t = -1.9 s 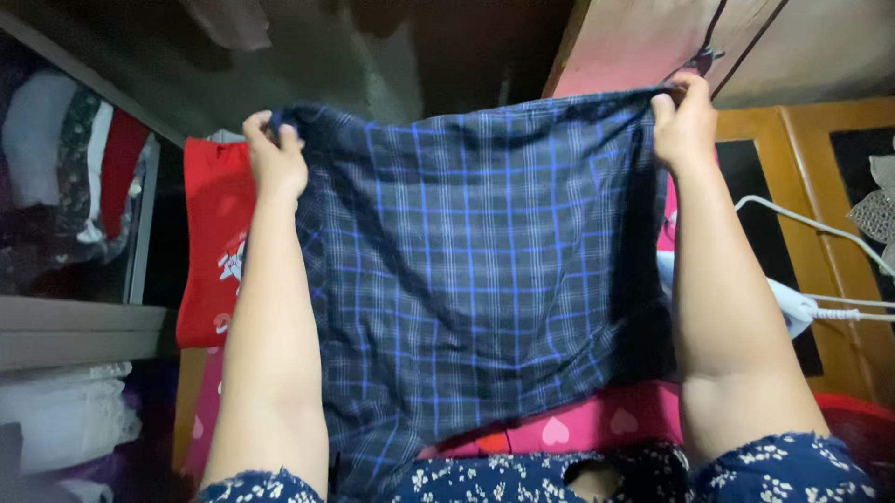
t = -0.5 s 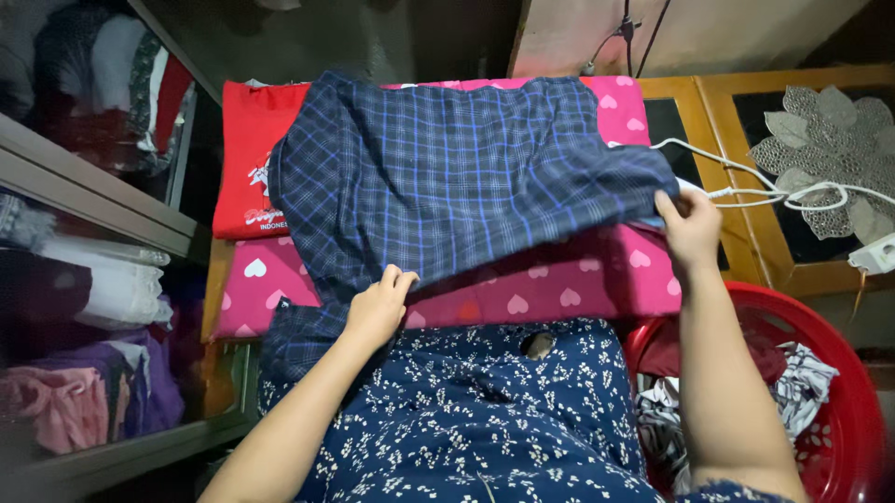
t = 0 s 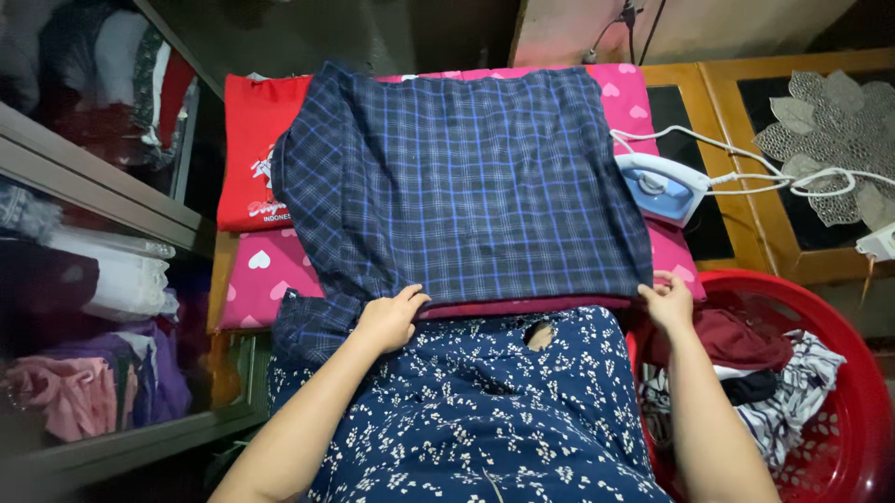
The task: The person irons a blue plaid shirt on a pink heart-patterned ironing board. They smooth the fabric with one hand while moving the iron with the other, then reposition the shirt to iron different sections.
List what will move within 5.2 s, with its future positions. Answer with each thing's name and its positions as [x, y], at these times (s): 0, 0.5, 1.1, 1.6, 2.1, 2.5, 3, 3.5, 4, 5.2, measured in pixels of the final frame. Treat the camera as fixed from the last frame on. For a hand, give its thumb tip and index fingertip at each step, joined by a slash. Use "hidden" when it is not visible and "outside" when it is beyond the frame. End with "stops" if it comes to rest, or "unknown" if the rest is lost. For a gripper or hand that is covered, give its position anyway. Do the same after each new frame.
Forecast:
blue plaid shirt: [454, 196] [451, 187] [451, 187] [451, 195] [445, 193] [449, 192] [451, 190] [452, 195] [432, 191] [432, 191]
blue and white iron: [663, 189] [663, 189] [698, 174] [494, 246] [469, 273] [443, 268] [408, 257] [386, 268] [564, 259] [563, 260]
left hand: [411, 324]/[424, 295] [431, 286]/[438, 259] [442, 289]/[450, 265] [330, 268]/[304, 262] [304, 290]/[294, 293] [306, 295]/[294, 296] [303, 295]/[294, 298] [306, 295]/[289, 283] [416, 321]/[415, 307] [410, 316]/[414, 301]
right hand: [636, 281]/[649, 266] [619, 210]/[641, 179] [702, 173]/[719, 155] [481, 246]/[515, 234] [457, 279]/[486, 257] [427, 270]/[461, 254] [380, 255]/[413, 239] [363, 280]/[384, 251] [547, 255]/[578, 242] [548, 258]/[580, 240]

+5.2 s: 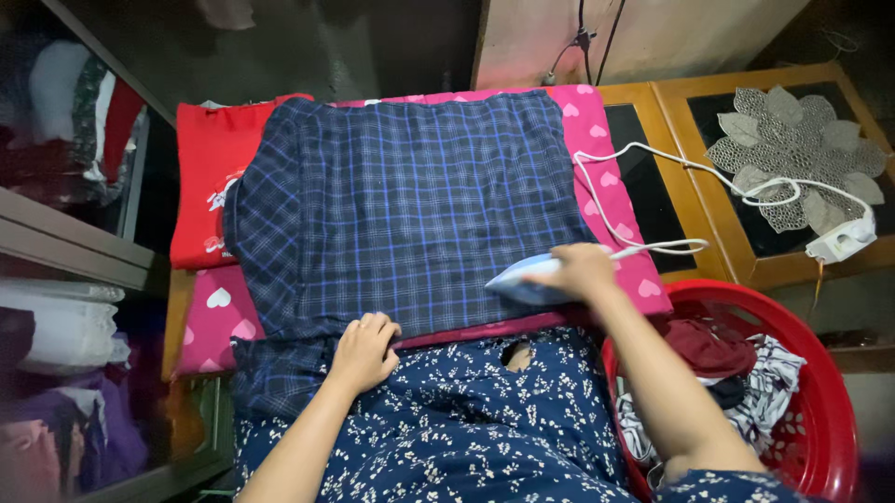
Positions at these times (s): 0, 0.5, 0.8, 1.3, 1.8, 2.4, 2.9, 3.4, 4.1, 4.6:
blue and white iron: [540, 279] [560, 221] [563, 236] [560, 282] [560, 282] [560, 281] [542, 228] [524, 271] [553, 259] [593, 238]
left hand: [392, 351]/[396, 334] [411, 307]/[396, 268] stops
right hand: [526, 281]/[555, 260] [539, 215]/[575, 207] [551, 229]/[580, 215] [569, 206]/[586, 199] [583, 206]/[590, 206] [543, 278]/[569, 259] [524, 211]/[558, 211] [511, 244]/[535, 249] [541, 241]/[568, 237] [577, 233]/[593, 219]

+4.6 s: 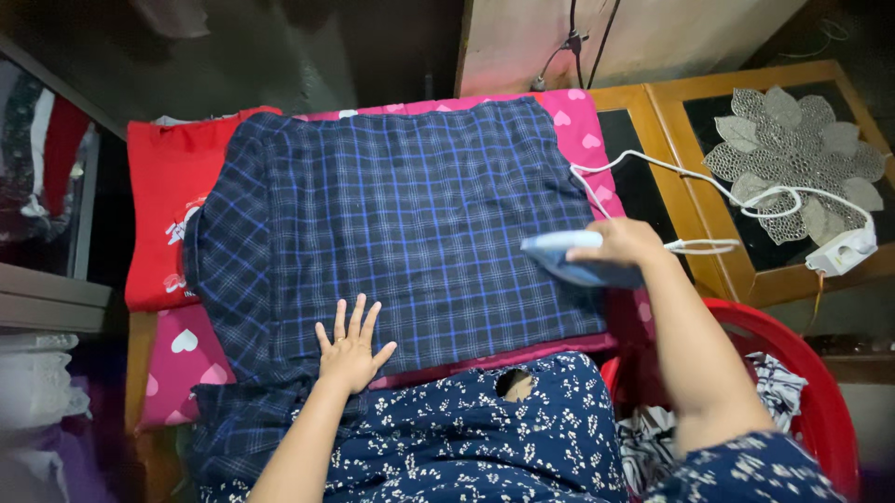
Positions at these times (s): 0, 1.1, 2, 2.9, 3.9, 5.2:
blue and white iron: [583, 257] [533, 280] [423, 312] [362, 308] [307, 315] [403, 331]
left hand: [394, 346]/[376, 303] [369, 394]/[372, 373] [365, 404]/[370, 388] [366, 409]/[367, 392] [232, 355]/[232, 357] [237, 366]/[222, 351]
right hand: [568, 260]/[584, 243] [512, 293]/[535, 269] [386, 335]/[410, 304] [317, 333]/[345, 299] [265, 343]/[291, 309] [363, 339]/[389, 310]

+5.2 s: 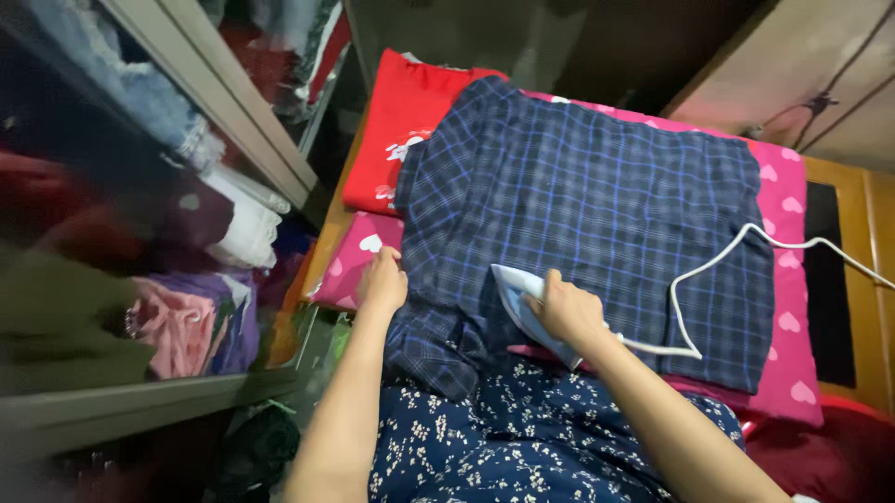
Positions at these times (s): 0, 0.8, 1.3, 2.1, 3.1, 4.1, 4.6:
blue and white iron: [534, 307] [503, 234] [502, 226] [586, 245] [687, 269] [667, 314] [615, 319]
left hand: [401, 275]/[393, 258] [461, 264]/[458, 222] [464, 258]/[464, 224] [534, 271]/[526, 235] [531, 272]/[523, 234] [507, 311]/[513, 272] [485, 332]/[497, 297]
right hand: [522, 297]/[550, 282] [500, 212]/[509, 212] [498, 205]/[515, 199] [591, 218]/[605, 211] [696, 251]/[709, 238] [656, 307]/[685, 302] [600, 315]/[629, 301]

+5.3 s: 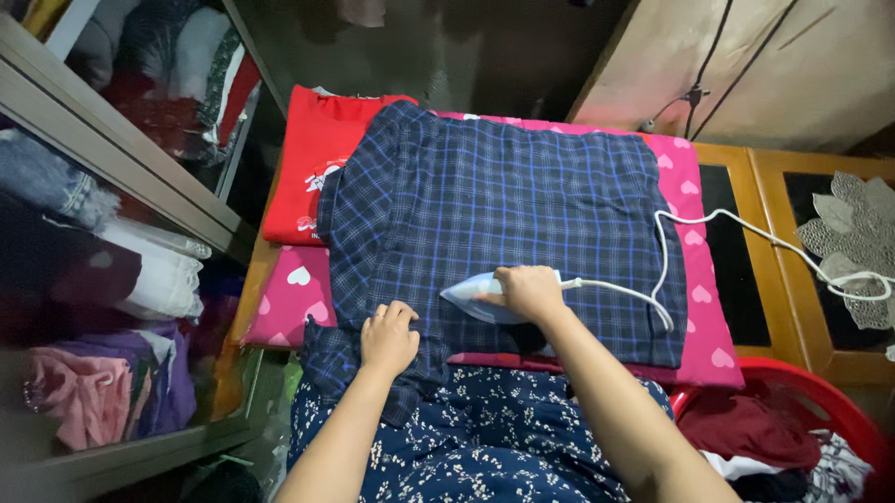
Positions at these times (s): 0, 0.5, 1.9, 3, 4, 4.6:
blue and white iron: [492, 296] [448, 275] [496, 304] [662, 255] [738, 317] [729, 319]
left hand: [411, 333]/[413, 319] [404, 324]/[401, 328] [426, 335]/[431, 303] [509, 297]/[500, 258] [385, 317]/[402, 313] [357, 322]/[375, 311]
right hand: [475, 294]/[501, 278] [426, 272]/[457, 263] [477, 298]/[506, 291] [655, 232]/[685, 244] [664, 313]/[691, 292] [632, 355]/[626, 338]

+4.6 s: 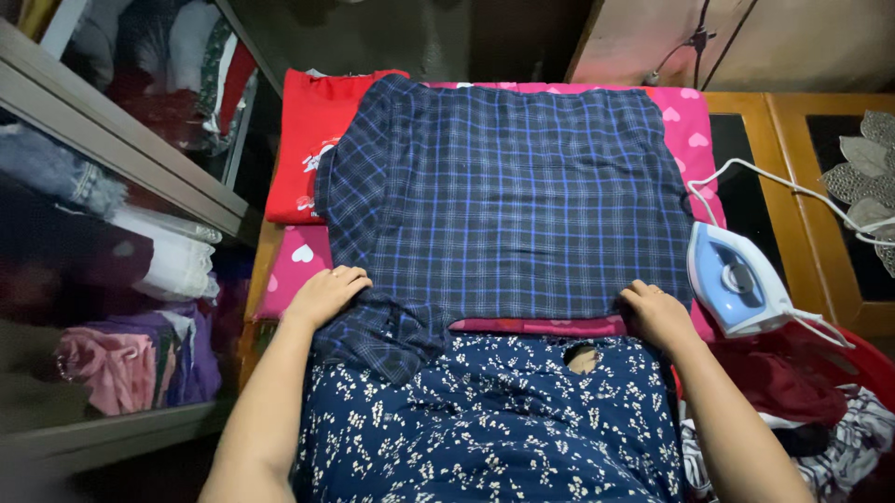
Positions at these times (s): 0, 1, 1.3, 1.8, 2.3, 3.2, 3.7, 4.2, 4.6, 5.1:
blue plaid shirt: [496, 207] [474, 223] [474, 230] [466, 214] [474, 218] [483, 222] [471, 213] stops
blue and white iron: [733, 279] [733, 279] [733, 279] [733, 279] [733, 279] [733, 279] [733, 279] [733, 279] [733, 279] [714, 258]
left hand: [350, 295]/[367, 284] [329, 323]/[349, 298] [330, 321]/[343, 294] [340, 227]/[336, 219] [356, 339]/[356, 319] [312, 264]/[307, 261] [423, 261]/[436, 244] [485, 295]/[482, 254] [502, 315]/[520, 283] [498, 320]/[517, 290]
right hand: [629, 315]/[623, 299] [655, 344]/[642, 329] [664, 348]/[649, 327] [637, 247]/[635, 238] [495, 295]/[483, 264] [466, 307]/[437, 288] [514, 307]/[502, 270] [628, 291]/[641, 257] [648, 320]/[643, 301] [710, 266]/[721, 240]

